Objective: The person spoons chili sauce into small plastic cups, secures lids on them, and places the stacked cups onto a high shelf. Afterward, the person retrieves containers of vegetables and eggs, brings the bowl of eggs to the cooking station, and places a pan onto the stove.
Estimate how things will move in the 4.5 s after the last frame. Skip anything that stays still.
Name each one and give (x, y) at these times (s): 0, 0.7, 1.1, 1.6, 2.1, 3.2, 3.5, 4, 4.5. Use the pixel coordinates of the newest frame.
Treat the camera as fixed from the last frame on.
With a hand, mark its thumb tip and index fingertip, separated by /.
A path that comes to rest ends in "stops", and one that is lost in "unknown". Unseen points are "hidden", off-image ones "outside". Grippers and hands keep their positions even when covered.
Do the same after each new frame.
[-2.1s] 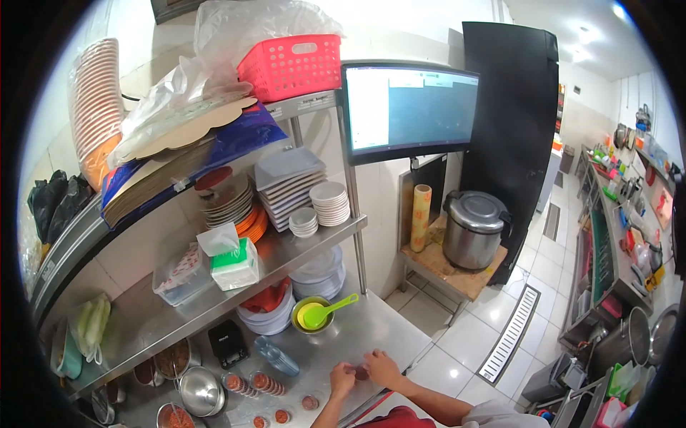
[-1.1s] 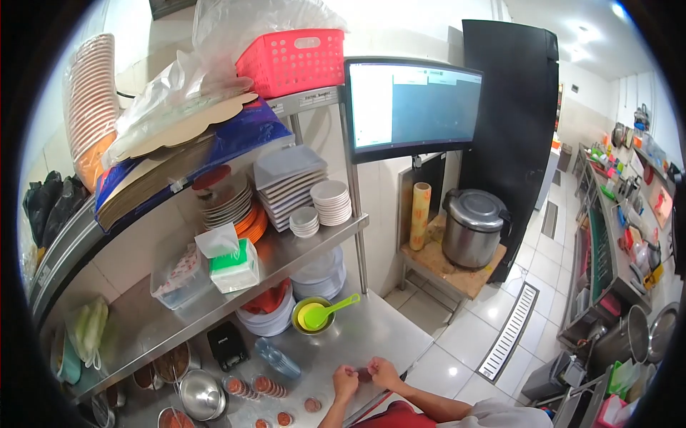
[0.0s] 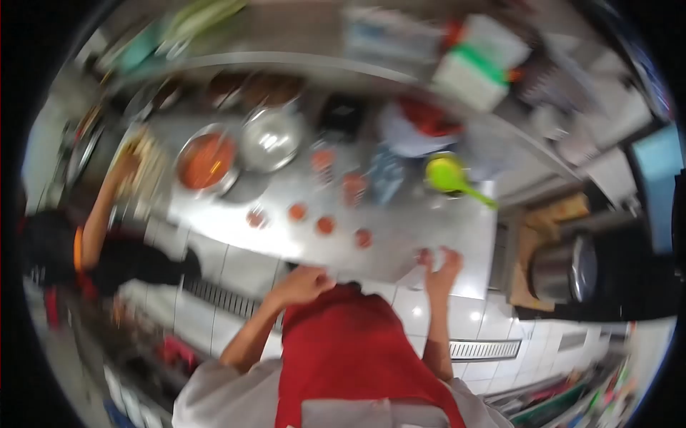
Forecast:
small plastic sauce cup: (363, 238) (339, 238) (363, 240) (370, 239) (388, 218) stops
small plastic sauce cup: (325, 225) (325, 225) (325, 225) (325, 225) (323, 228) (337, 236) (338, 237) (338, 234) (340, 232)
left hand: (332, 284)/(324, 285) (251, 233)/(245, 203) (287, 206)/(286, 198) (300, 209)/(300, 206) (311, 193)/(313, 185) (333, 235)/(332, 225) (333, 235)/(331, 230) (334, 237)/(333, 231) (284, 196)/(277, 194)
right hand: (431, 256)/(441, 249) (310, 239)/(316, 228) (337, 250)/(372, 227) (343, 237)/(373, 226) (309, 233)/(327, 218) (345, 230)/(343, 224) (345, 231)/(341, 227) (344, 232)/(343, 227) (344, 227)/(347, 220)

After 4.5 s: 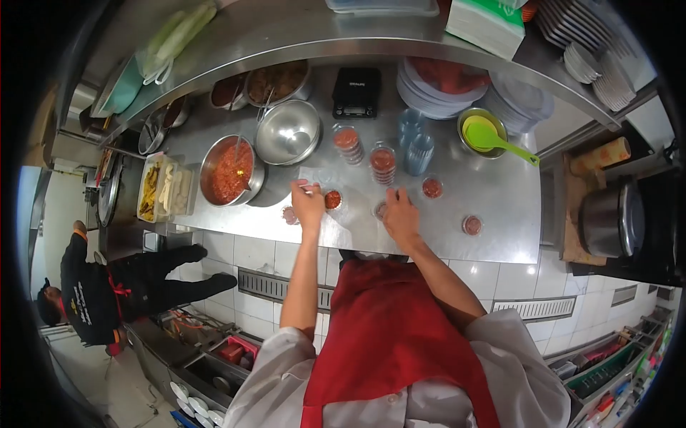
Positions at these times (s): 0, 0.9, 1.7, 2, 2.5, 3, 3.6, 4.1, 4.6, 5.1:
small plastic sauce cup: (472, 225) (472, 225) (472, 225) (472, 225) (472, 225) (472, 225) (472, 225) (388, 209) hidden hidden
small plastic sauce cup: (332, 199) (332, 201) (344, 201) (391, 209) (428, 202) (432, 189) (386, 208) hidden hidden hidden
small plastic sauce cup: (290, 215) (290, 215) (290, 215) (298, 215) (390, 211) (385, 209) hidden hidden hidden hidden
left hand: (316, 185)/(309, 184) (327, 203)/(322, 194) (318, 202)/(312, 198) (307, 222)/(294, 204) (398, 227)/(389, 194) (397, 231)/(385, 192) (398, 228)/(371, 188) (396, 224)/(375, 189) (378, 211)/(362, 185) (362, 211)/(350, 183)
right hand: (386, 206)/(389, 198) (336, 199)/(338, 182) (348, 194)/(344, 189) (400, 205)/(396, 200) (438, 199)/(433, 194) (425, 195)/(444, 178) (406, 223)/(427, 185) (388, 223)/(395, 191) (353, 216)/(356, 183) (406, 211)/(412, 195)

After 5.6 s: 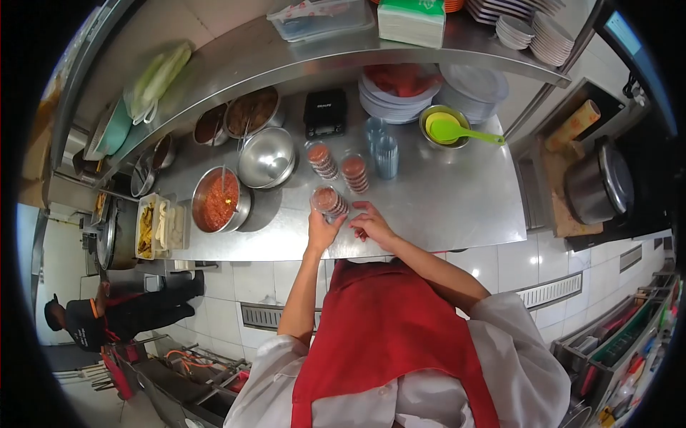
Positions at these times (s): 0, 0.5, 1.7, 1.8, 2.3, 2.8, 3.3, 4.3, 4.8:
small clear plastic cup: hidden hidden hidden hidden hidden (307, 246) (200, 277) (178, 204) (172, 206)
metal sauce spoon: (235, 210) (235, 210) (235, 210) (235, 210) (235, 210) (235, 210) (222, 199) (204, 199) (214, 184)
left hand: (344, 217)/(328, 195) (343, 215)/(335, 202) (342, 206)/(315, 188) (338, 210)/(306, 195) (338, 216)/(317, 195) (300, 236)/(303, 223) (189, 275)/(199, 270) (168, 198)/(180, 194) (161, 204)/(171, 199)
right hand: (351, 224)/(354, 207) (344, 228)/(346, 209) (384, 155)/(388, 130) (384, 152)/(389, 127) (379, 151)/(386, 127) (299, 229)/(292, 240) (220, 206)/(224, 206) (194, 207)/(185, 200) (196, 191)/(197, 188)

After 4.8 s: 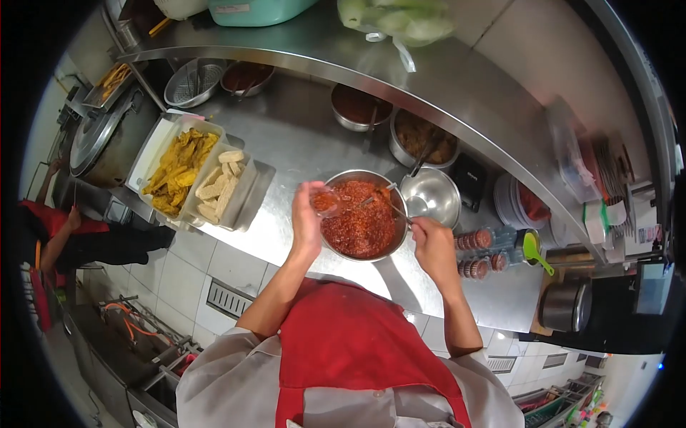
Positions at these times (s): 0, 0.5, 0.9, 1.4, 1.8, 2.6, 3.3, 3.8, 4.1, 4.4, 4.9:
small clear plastic cup: (324, 201) (318, 210) (357, 207) (341, 209) (379, 261) (474, 331) (479, 308) (470, 305) (474, 307) (466, 306) (508, 303)
metal sauce spoon: (397, 210) (382, 226) (380, 218) (393, 219) (389, 224) (382, 233) stops
left hand: (303, 185)/(322, 187) (302, 191)/(318, 193) (336, 183)/(357, 190) (320, 184)/(342, 191) (373, 209)/(396, 252) (480, 294)/(481, 323) (478, 304)/(476, 299) (467, 302)/(467, 296) (469, 313)/(469, 303) (464, 304)/(461, 302) (476, 308)/(469, 290)
right hand: (417, 228)/(412, 221) (402, 235)/(400, 232) (411, 240)/(405, 233) (412, 235)/(410, 229) (415, 212)/(394, 207) (497, 316)/(496, 301) (487, 305)/(485, 304) (478, 304)/(478, 301) (483, 305)/(481, 302) (472, 303)/(473, 299) (517, 297)/(513, 296)

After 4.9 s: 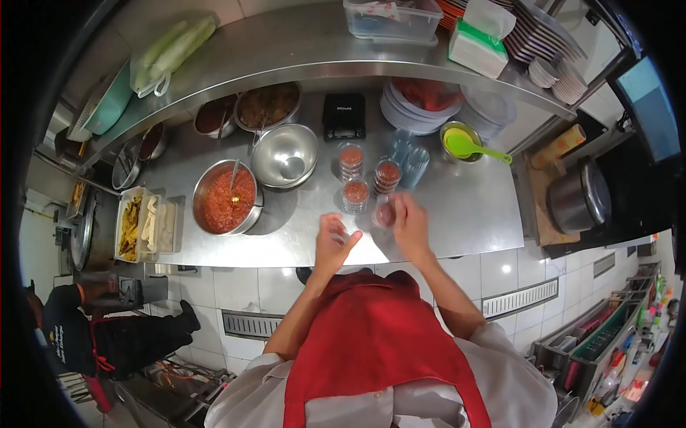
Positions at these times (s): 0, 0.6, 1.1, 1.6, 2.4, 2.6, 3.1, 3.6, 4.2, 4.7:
small clear plastic cup: hidden hidden (421, 159) (439, 145) (261, 281) (230, 295) (172, 254) (167, 216) (185, 190) (160, 208)
metal sauce spoon: (249, 203) (249, 203) (249, 203) (249, 203) (249, 203) (240, 197) (235, 205) (232, 196) (202, 194) (220, 191)
left hand: (360, 236)/(341, 219) (368, 213)/(340, 187) (366, 211)/(341, 187) (367, 212)/(339, 186) (244, 268)/(263, 271) (213, 283)/(229, 284) (160, 242)/(173, 243) (155, 205)/(170, 205) (170, 179)/(189, 180) (148, 202)/(161, 199)
right hand: (394, 201)/(390, 201) (397, 174)/(402, 167) (412, 166)/(432, 146) (436, 146)/(446, 141) (249, 215)/(253, 209) (238, 205)/(240, 204) (223, 207)/(226, 207) (223, 198)/(225, 201) (199, 205)/(189, 194) (218, 200)/(218, 198)

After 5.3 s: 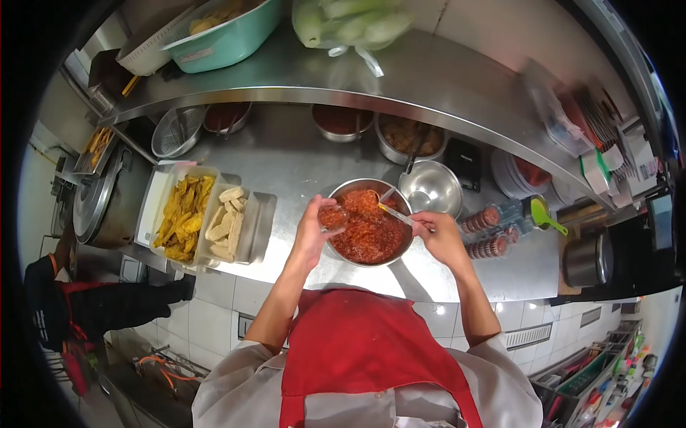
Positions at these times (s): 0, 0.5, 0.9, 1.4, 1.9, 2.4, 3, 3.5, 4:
small clear plastic cup: (331, 217) (355, 208) (338, 213) (461, 180) hidden hidden hidden (472, 165) (452, 260)
metal sauce spoon: (392, 213) (389, 213) (384, 234) (412, 233) stops
left hand: (315, 197)/(335, 202) (333, 182)/(357, 190) (315, 190)/(338, 196) (412, 172)/(412, 168) (291, 197)/(291, 190) (282, 196)/(282, 188) (273, 201)/(271, 194) (324, 200)/(333, 193) (444, 246)/(444, 246)
right hand: (416, 227)/(408, 219) (413, 235)/(406, 222) (396, 239)/(404, 214) (456, 188)/(472, 176) (476, 143)/(490, 131) (495, 141)/(508, 130) (479, 140)/(491, 126) (471, 163)/(478, 156) (449, 280)/(457, 246)

